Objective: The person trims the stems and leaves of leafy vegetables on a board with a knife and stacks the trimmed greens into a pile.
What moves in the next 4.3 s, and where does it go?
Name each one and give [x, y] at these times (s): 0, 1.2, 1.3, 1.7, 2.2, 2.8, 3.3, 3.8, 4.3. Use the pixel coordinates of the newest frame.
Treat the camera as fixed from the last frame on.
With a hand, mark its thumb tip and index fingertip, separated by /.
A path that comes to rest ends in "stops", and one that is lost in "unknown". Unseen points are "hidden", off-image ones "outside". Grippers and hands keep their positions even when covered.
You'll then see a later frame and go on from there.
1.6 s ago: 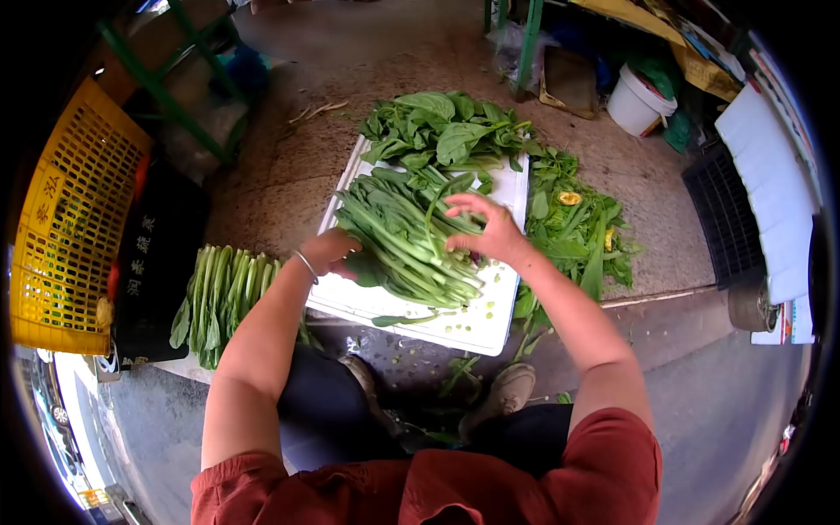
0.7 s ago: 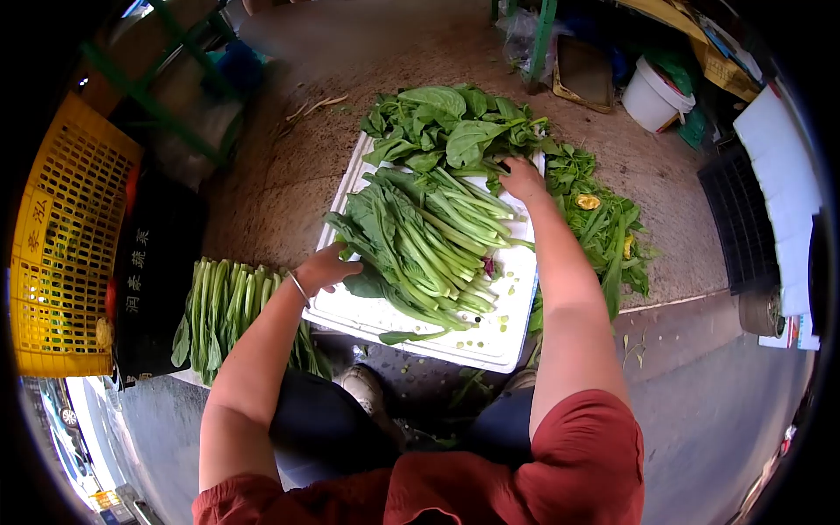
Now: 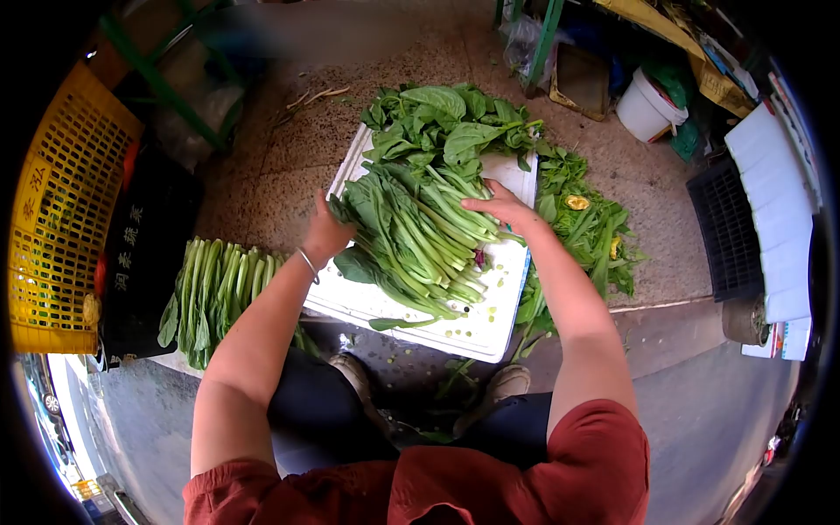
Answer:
small green-handled knife: hidden hidden hidden hidden hidden [444, 157] [448, 187] [450, 202] [436, 211]
bunch of leafy green stalks: hidden hidden hidden hidden [399, 179] [343, 222] [359, 246] [322, 250] [322, 239]
loose heap of long-stemmed greens: [413, 240] [379, 255] [382, 260] [383, 267] [409, 280] stops
left hand: [351, 225]/[321, 187] [360, 273]/[346, 246] [358, 272]/[345, 243] [366, 273]/[354, 238] [364, 254]/[351, 214] [387, 199]/[377, 174] [408, 196]/[405, 207] [344, 189]/[327, 174] [344, 196]/[341, 175]
right hand: [464, 201]/[478, 186] [430, 279]/[409, 230] [429, 281]/[409, 230] [425, 280]/[435, 239] [443, 194]/[444, 183] [405, 160]/[389, 150] [422, 179]/[403, 152] [436, 214]/[449, 217] [425, 230]/[435, 222]

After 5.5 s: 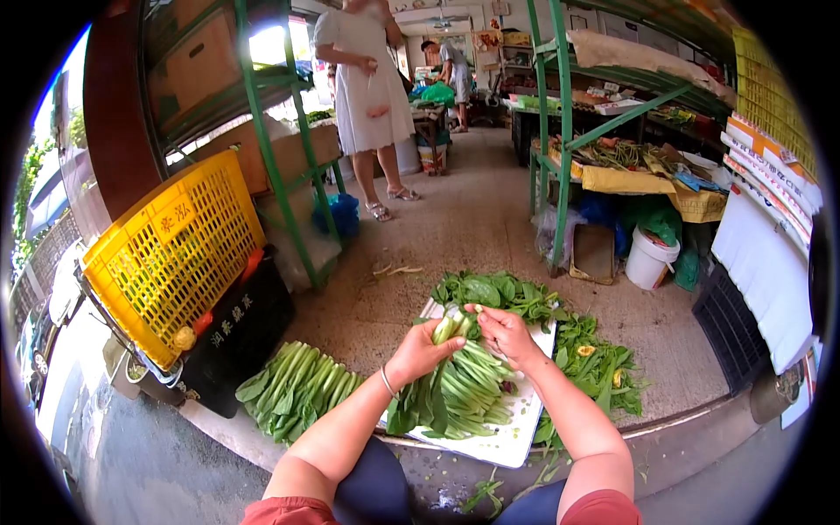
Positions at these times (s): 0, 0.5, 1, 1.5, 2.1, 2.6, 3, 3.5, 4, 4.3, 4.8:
small green-handled knife: [480, 319] [494, 328] [519, 315] [477, 329] [490, 345] [497, 354] [502, 360] [503, 324] [498, 351] [545, 349] [521, 337]
bunch of leafy green stalks: [430, 367] [437, 386] [422, 407] [421, 405] [394, 387] [392, 382] [402, 380] [434, 365] [430, 381] [415, 378] [391, 361]
single long green leaf: hidden hidden [519, 389] [442, 472] stops
left hand: [465, 340]/[461, 337] [472, 348]/[472, 338] [477, 392]/[482, 371] [462, 368]/[470, 361] [425, 346]/[418, 344] [422, 349]/[417, 345] [432, 353]/[429, 348] [463, 347]/[469, 323] [466, 346]/[462, 337] [445, 339]/[441, 333] [425, 341]/[414, 325]
right hand: [480, 316]/[466, 309] [475, 332]/[471, 333] [495, 325]/[505, 329] [457, 338]/[462, 345] [487, 378]/[502, 372] [484, 382]/[497, 366] [498, 371]/[505, 369] [480, 328]/[481, 330] [479, 326]/[466, 324] [537, 331]/[535, 342] [496, 382]/[502, 376]

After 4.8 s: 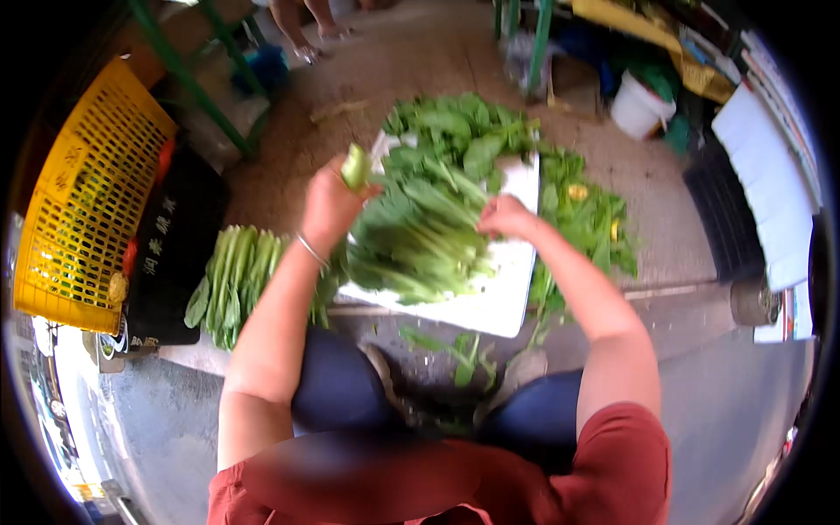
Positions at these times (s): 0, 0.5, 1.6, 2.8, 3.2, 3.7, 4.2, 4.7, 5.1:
small green-handled knife: [512, 174] [468, 148] hidden hidden [441, 164] [452, 162] [438, 158] [422, 158] [423, 158]
bunch of leafy green stalks: [339, 223] [385, 220] [389, 288] [396, 253] [398, 257] [408, 273] [395, 274] [389, 276] [387, 279]
left hand: [381, 188]/[361, 168] [441, 185]/[428, 152] [447, 231]/[440, 198] [439, 209]/[428, 181] [443, 216]/[438, 188] [453, 224]/[457, 191] [443, 219]/[447, 198] [429, 222]/[435, 195] [422, 225]/[429, 176]
right hand: [478, 230]/[484, 223] [435, 165]/[435, 155] [481, 215]/[447, 182] [408, 167]/[413, 166] [405, 174]/[407, 167] [406, 187]/[406, 174] [394, 183]/[395, 168] [383, 180]/[388, 174] [382, 179]/[390, 178]

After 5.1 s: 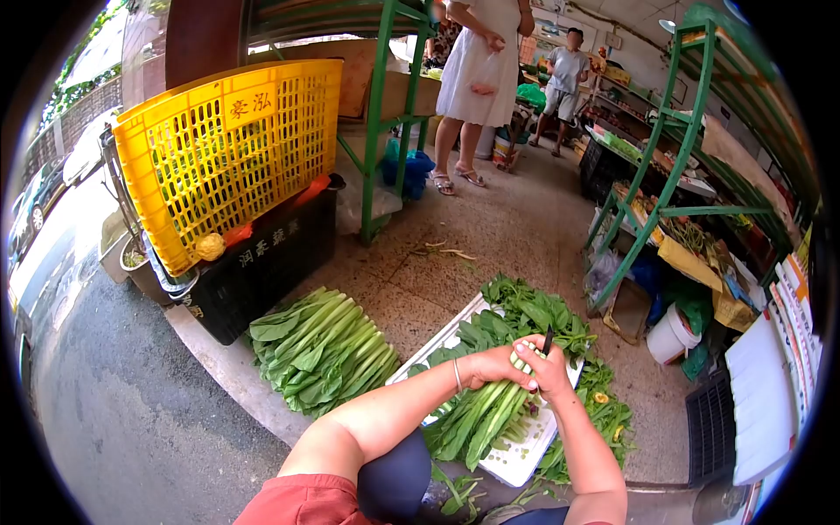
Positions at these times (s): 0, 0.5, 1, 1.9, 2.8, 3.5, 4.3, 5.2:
small green-handled knife: [547, 345] [547, 344] [550, 343] hidden [594, 366] [592, 362] [589, 357] hidden
bunch of leafy green stalks: [488, 409] [491, 410] [495, 410] [647, 383] [526, 362] [338, 355] [328, 344] [328, 344]
left hand: [539, 387]/[547, 358] [538, 386]/[548, 354] [535, 385]/[544, 366] [501, 381]/[503, 367] [533, 367]/[549, 331] [337, 356]/[324, 313] [550, 365]/[549, 348] [539, 333]/[539, 330]
right hand: [519, 346]/[517, 346] [521, 348]/[519, 348] [523, 348]/[522, 350] [670, 351]/[673, 357] [611, 325]/[590, 325] [552, 379]/[553, 379] [568, 354]/[563, 353] [553, 365]/[558, 364]

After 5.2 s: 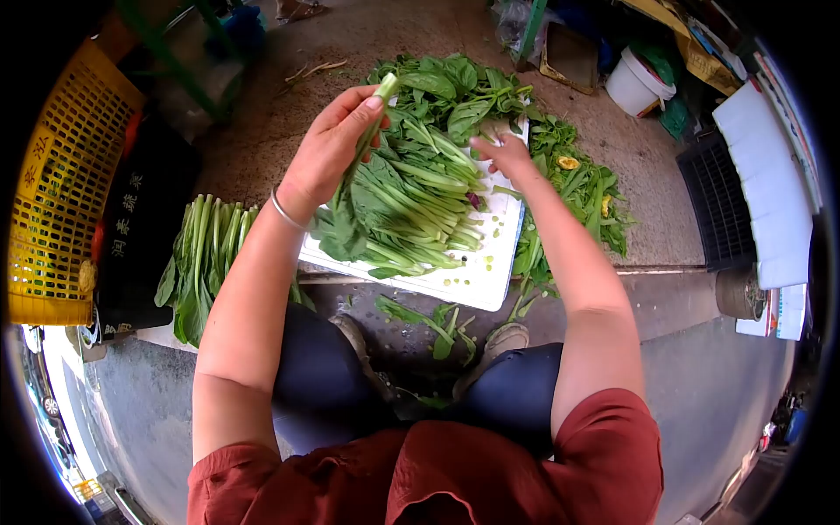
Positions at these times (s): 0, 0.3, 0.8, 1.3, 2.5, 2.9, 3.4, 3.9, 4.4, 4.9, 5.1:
small green-handled knife: hidden hidden [464, 127] [461, 125] [495, 154] [498, 58] [479, 49] [456, 75] [481, 132] [505, 123] [481, 100]
bunch of leafy green stalks: [350, 164] [324, 165] [359, 157] [365, 164] [326, 154] [341, 144] [356, 148] [359, 149] [361, 192] [361, 208] [371, 215]
left hand: [380, 103]/[392, 99] [358, 112]/[358, 114] [408, 119]/[408, 117] [410, 117]/[410, 117] [346, 87]/[329, 79] [378, 118]/[362, 108] [398, 121]/[368, 93] [401, 130]/[380, 91] [399, 161]/[400, 142] [409, 167]/[414, 143] [423, 163]/[429, 135]
right hand: [475, 138]/[487, 135] [469, 157]/[478, 155] [436, 87]/[415, 88] [445, 87]/[410, 82] [468, 151]/[473, 152] [453, 67]/[454, 48] [449, 46]/[435, 42] [452, 80]/[438, 62] [446, 106]/[415, 85] [484, 77]/[455, 66] [427, 110]/[427, 95]

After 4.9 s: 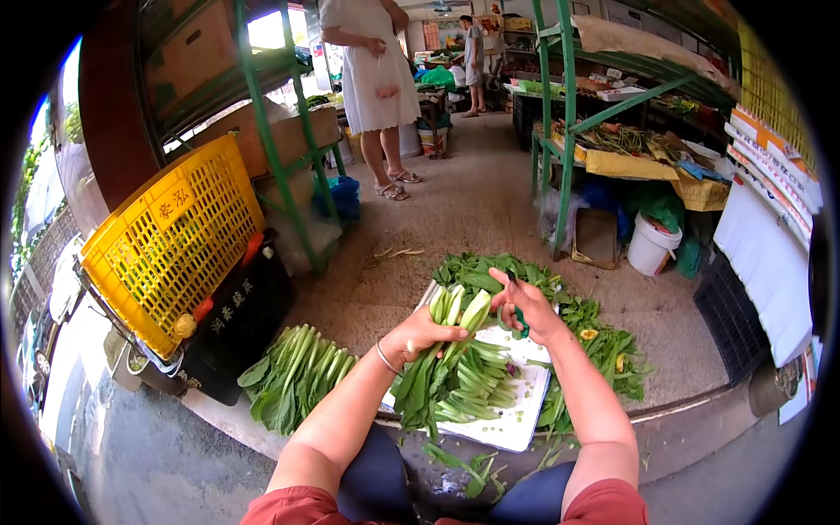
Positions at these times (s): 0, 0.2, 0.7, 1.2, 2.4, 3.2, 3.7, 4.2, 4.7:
small green-handled knife: [517, 310] [501, 299] [490, 304] [473, 305] [495, 322] [489, 312] hidden hidden hidden
bunch of leafy green stalks: [436, 354] [445, 353] [452, 359] [448, 362] [449, 328] [302, 381] [295, 378] [288, 380] [288, 380]
left hand: [465, 334]/[468, 322] [472, 332]/[477, 317] [478, 351]/[475, 317] [461, 354]/[470, 320] [440, 333]/[436, 295] [314, 369]/[282, 343] [309, 369]/[271, 332] [403, 331]/[393, 309] [458, 355]/[454, 329]
right hand: [504, 286]/[493, 276] [475, 305]/[476, 295] [458, 314]/[464, 302] [443, 322]/[455, 316] [482, 271]/[476, 284] [471, 287]/[467, 300] [488, 325]/[493, 325] [518, 349]/[523, 352] [499, 332]/[506, 328]

